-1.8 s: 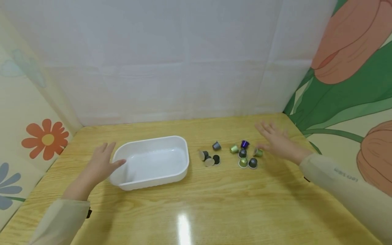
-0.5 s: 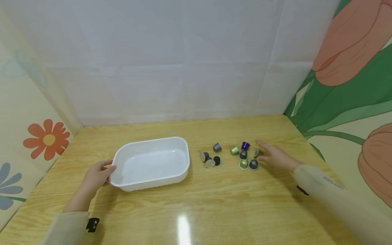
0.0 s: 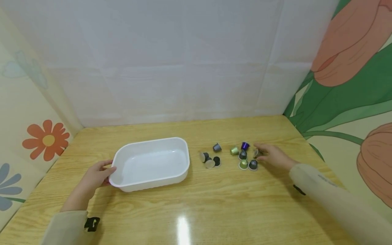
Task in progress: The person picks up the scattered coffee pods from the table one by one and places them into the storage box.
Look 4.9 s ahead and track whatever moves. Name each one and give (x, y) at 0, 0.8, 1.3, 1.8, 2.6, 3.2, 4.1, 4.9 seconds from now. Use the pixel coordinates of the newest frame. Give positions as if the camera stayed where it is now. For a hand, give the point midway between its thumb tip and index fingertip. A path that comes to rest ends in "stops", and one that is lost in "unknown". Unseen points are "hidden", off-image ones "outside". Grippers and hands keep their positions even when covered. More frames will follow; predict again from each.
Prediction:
light green coffee pod: (257, 153) (258, 153) (255, 148) (245, 144) (230, 142) (219, 139) (202, 139) (185, 142)
right hand: (249, 151) (249, 151) (246, 147) (237, 144) (223, 141) (212, 140) (195, 140) (177, 143)

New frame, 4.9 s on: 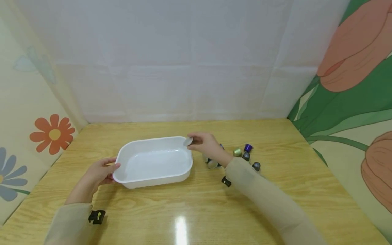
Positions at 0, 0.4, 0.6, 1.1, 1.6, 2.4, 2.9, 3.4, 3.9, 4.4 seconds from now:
light green coffee pod: (189, 142) (180, 143) (175, 145) (166, 146) (161, 149) (162, 166) stops
right hand: (181, 142) (171, 144) (167, 146) (158, 147) (153, 150) (166, 146) (187, 141) (202, 140) (214, 142) (224, 142)

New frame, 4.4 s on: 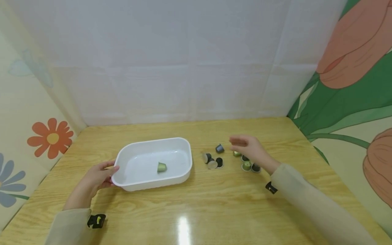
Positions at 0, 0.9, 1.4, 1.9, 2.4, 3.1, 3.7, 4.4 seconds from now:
dark gray coffee pod: (255, 168) (255, 168) (255, 168) (255, 168) (256, 166) (256, 163) (246, 154) (229, 148)
right hand: (224, 142) (238, 150) (243, 156) (246, 161) (247, 165) (246, 163) (237, 151) (222, 146)

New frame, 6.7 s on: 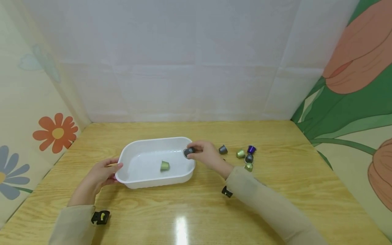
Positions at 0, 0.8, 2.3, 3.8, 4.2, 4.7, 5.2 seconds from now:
dark gray coffee pod: (189, 152) (179, 154) (179, 173) stops
right hand: (180, 151) (172, 154) (215, 153) (240, 161) (240, 163) stops

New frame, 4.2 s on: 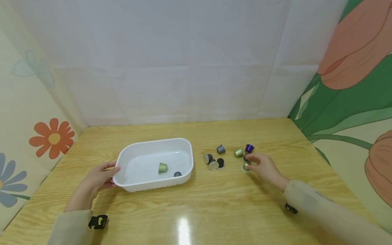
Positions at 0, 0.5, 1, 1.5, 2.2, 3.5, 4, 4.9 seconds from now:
light green coffee pod: (246, 167) (245, 167) (245, 168) (233, 166) (220, 162) (200, 151) (187, 149) (179, 149)
right hand: (239, 163) (237, 165) (237, 165) (226, 162) (213, 158) (193, 149) (180, 147) (171, 148)

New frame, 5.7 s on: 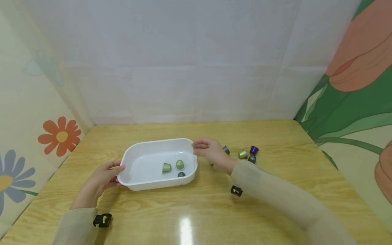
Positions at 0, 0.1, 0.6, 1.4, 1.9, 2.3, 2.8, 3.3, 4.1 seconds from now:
right hand: (186, 147) (189, 147) (207, 148) (225, 148) (237, 145) (243, 144) (249, 143) (251, 144) (246, 148)

